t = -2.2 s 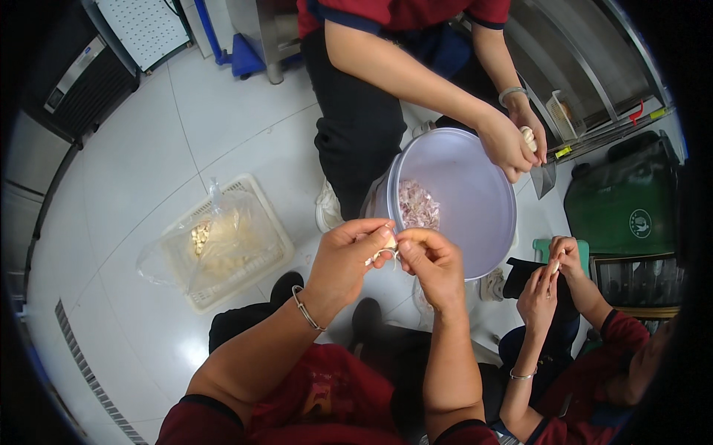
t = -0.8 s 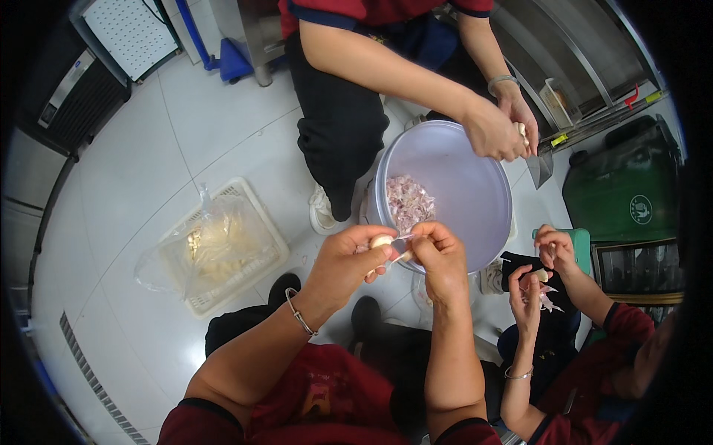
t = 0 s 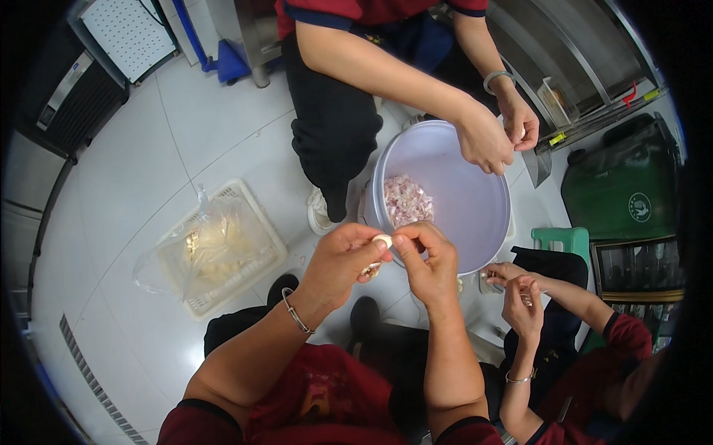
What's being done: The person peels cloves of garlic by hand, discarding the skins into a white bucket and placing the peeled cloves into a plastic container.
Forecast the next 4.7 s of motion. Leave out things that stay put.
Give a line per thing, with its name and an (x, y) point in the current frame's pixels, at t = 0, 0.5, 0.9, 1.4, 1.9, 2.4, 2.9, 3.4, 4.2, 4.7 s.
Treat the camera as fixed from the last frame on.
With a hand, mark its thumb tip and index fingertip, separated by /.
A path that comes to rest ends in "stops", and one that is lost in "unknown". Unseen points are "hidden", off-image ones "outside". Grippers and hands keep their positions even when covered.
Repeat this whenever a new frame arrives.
partial garlic bulb with stem: (370, 268) (369, 259) (362, 249) (371, 256) (372, 267) (367, 267) (360, 247) (361, 249) (362, 258) (366, 268)
left hand: (382, 242)/(386, 240) (376, 234)/(386, 230) (392, 254)/(391, 233) (397, 259)/(396, 226) (386, 246)/(403, 228) (382, 249)/(388, 220) (388, 254)/(393, 232) (390, 256)/(396, 234) (370, 235)/(380, 226) (374, 236)/(378, 232)
right hand: (397, 238)/(399, 236) (400, 231)/(396, 235) (399, 238)/(395, 242) (417, 228)/(410, 233) (461, 213)/(450, 225) (422, 231)/(425, 225) (391, 250)/(392, 241) (399, 245)/(401, 245) (456, 217)/(462, 221) (443, 215)/(447, 202)

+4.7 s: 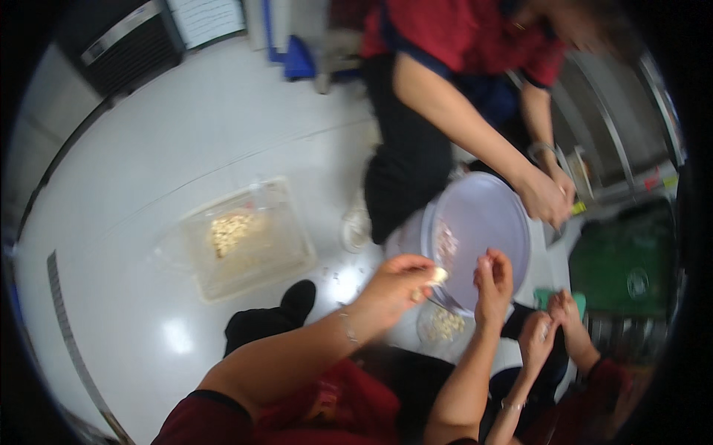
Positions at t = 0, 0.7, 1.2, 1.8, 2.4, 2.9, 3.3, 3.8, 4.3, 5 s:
garlic clove: (438, 275) (360, 203) hidden hidden hidden hidden hidden hidden hidden hidden
partial garlic bulb with stem: (417, 295) hidden hidden (423, 274) (432, 269) (423, 267) (422, 267) (420, 265) (410, 286) (413, 282)
left hand: (432, 269)/(434, 266) (430, 260)/(430, 261) (426, 263)/(429, 267) (419, 247)/(442, 256) (430, 263)/(436, 259) (424, 262)/(430, 262) (423, 262)/(428, 265) (429, 264)/(434, 262) (426, 258)/(427, 264) (444, 283)/(446, 273)
right hand: (484, 263)/(488, 253) (343, 202)/(341, 200) (278, 232)/(273, 216) (473, 272)/(467, 271) (424, 285)/(437, 277) (419, 278)/(429, 276) (424, 273)/(430, 274) (451, 261)/(437, 268) (450, 265)/(442, 263) (458, 271)/(454, 269)

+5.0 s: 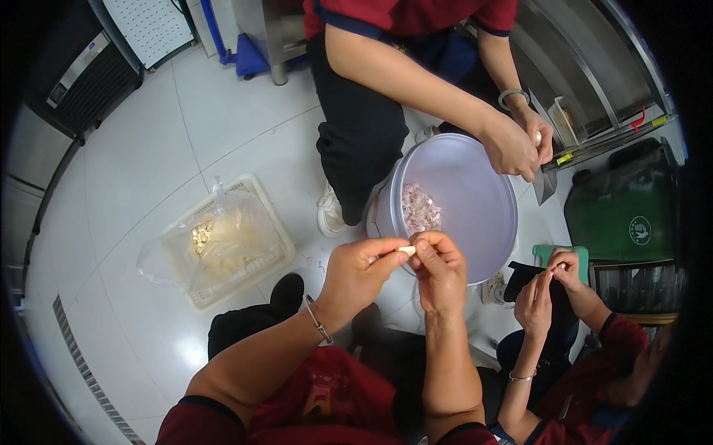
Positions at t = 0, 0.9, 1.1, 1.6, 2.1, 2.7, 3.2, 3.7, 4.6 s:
partial garlic bulb with stem: (372, 260) (380, 277) (373, 257) (379, 278) (380, 272) (376, 257) (378, 269) (375, 266) (384, 282)
left hand: (406, 256)/(408, 245) (401, 248)/(406, 234) (405, 257)/(409, 235) (395, 256)/(413, 238) (396, 249)/(412, 230) (401, 261)/(407, 248) stops
right hand: (422, 241)/(418, 239) (414, 248)/(418, 249) (424, 244)/(421, 244) (437, 238)/(425, 244) (462, 223)/(461, 219) (417, 259)/(419, 247) (419, 260)/(422, 259) (417, 262)/(418, 259) (436, 247)/(437, 246)

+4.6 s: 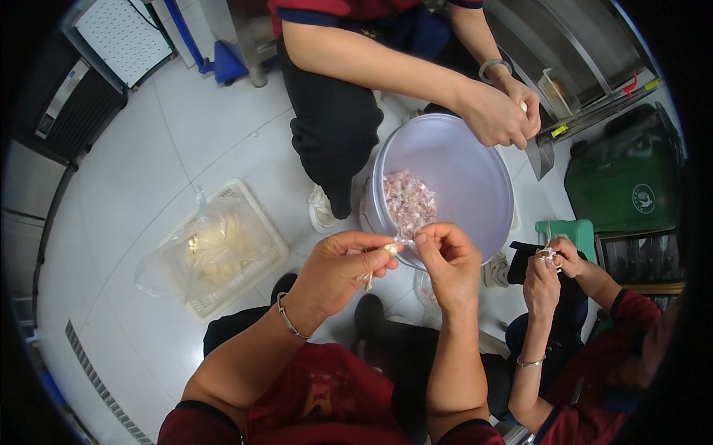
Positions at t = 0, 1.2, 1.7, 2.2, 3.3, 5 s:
partial garlic bulb with stem: (365, 276) (361, 258) (358, 260) (359, 260) (366, 279) hidden
left hand: (382, 256)/(390, 243) (389, 258)/(394, 244) (384, 256)/(390, 247) (389, 259)/(391, 248) (382, 250)/(390, 244) (396, 247)/(397, 243)
right hand: (418, 235)/(420, 233) (413, 245)/(415, 249) (394, 248)/(397, 252) (415, 242)/(409, 240) (399, 241)/(396, 244) (185, 262)/(180, 250)

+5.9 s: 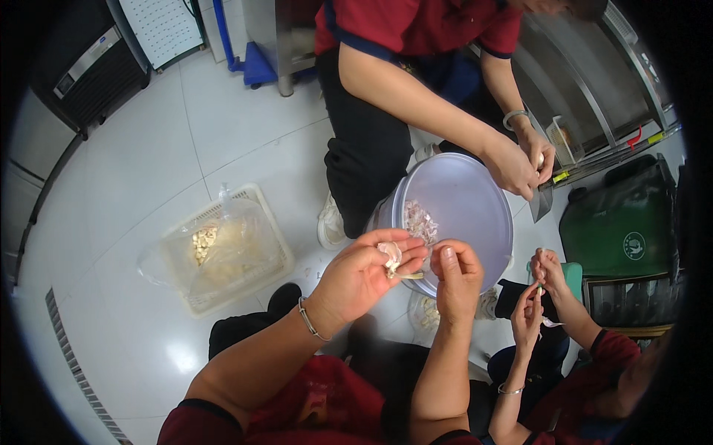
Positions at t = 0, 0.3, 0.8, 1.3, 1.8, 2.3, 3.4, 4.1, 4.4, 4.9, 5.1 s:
partial garlic bulb with stem: (391, 257) (406, 256) (406, 256) (396, 247) (402, 251) (408, 251) (401, 267) (402, 250) (385, 242) hidden hidden
garlic clove: hidden hidden hidden hidden hidden hidden hidden (419, 264) (427, 257) (412, 262) (406, 255)
left hand: (389, 251)/(410, 231) (397, 241)/(418, 237) (401, 254)/(412, 241) (391, 256)/(393, 239) (386, 243)/(395, 236) (398, 253)/(406, 243) (394, 252)/(406, 264) (393, 257)/(404, 258) (393, 260)/(403, 247) (410, 263)/(412, 254) (406, 260)/(407, 252)
right hand: (443, 251)/(438, 247) (400, 272)/(415, 253) (402, 264)/(413, 250) (397, 257)/(399, 251) (430, 246)/(424, 242) (394, 266)/(414, 242) (405, 255)/(407, 264) (432, 249)/(422, 255) (440, 247)/(432, 258) (426, 252)/(414, 258) (416, 267)/(417, 261)

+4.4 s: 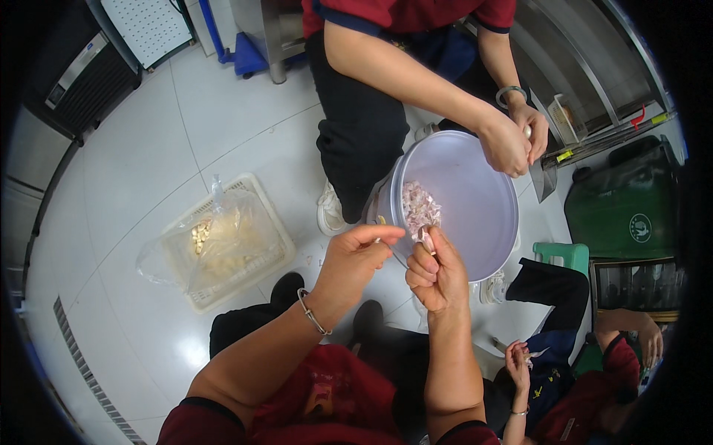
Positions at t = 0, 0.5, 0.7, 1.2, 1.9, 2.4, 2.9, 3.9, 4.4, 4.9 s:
garlic clove: (426, 240) (410, 246) (403, 239) (404, 245) (405, 262) (412, 255) (401, 242) (398, 241) (392, 239) (401, 250)
left hand: (389, 245)/(399, 230) (407, 247)/(409, 237) (403, 244)/(404, 235) (404, 251)/(402, 239) (405, 259)/(409, 252) (410, 264)/(415, 242) (398, 243)/(407, 232) (393, 239)/(402, 233) (392, 242)/(395, 230) (399, 248)/(407, 241)
right hand: (439, 229)/(431, 241) (424, 235)/(412, 242) (413, 252)/(415, 245) (416, 257)/(419, 255) (413, 251)/(414, 243) (426, 238)/(419, 248) (429, 236)/(421, 248) (452, 224)/(452, 226) (405, 255)/(408, 247) (439, 247)/(441, 247)

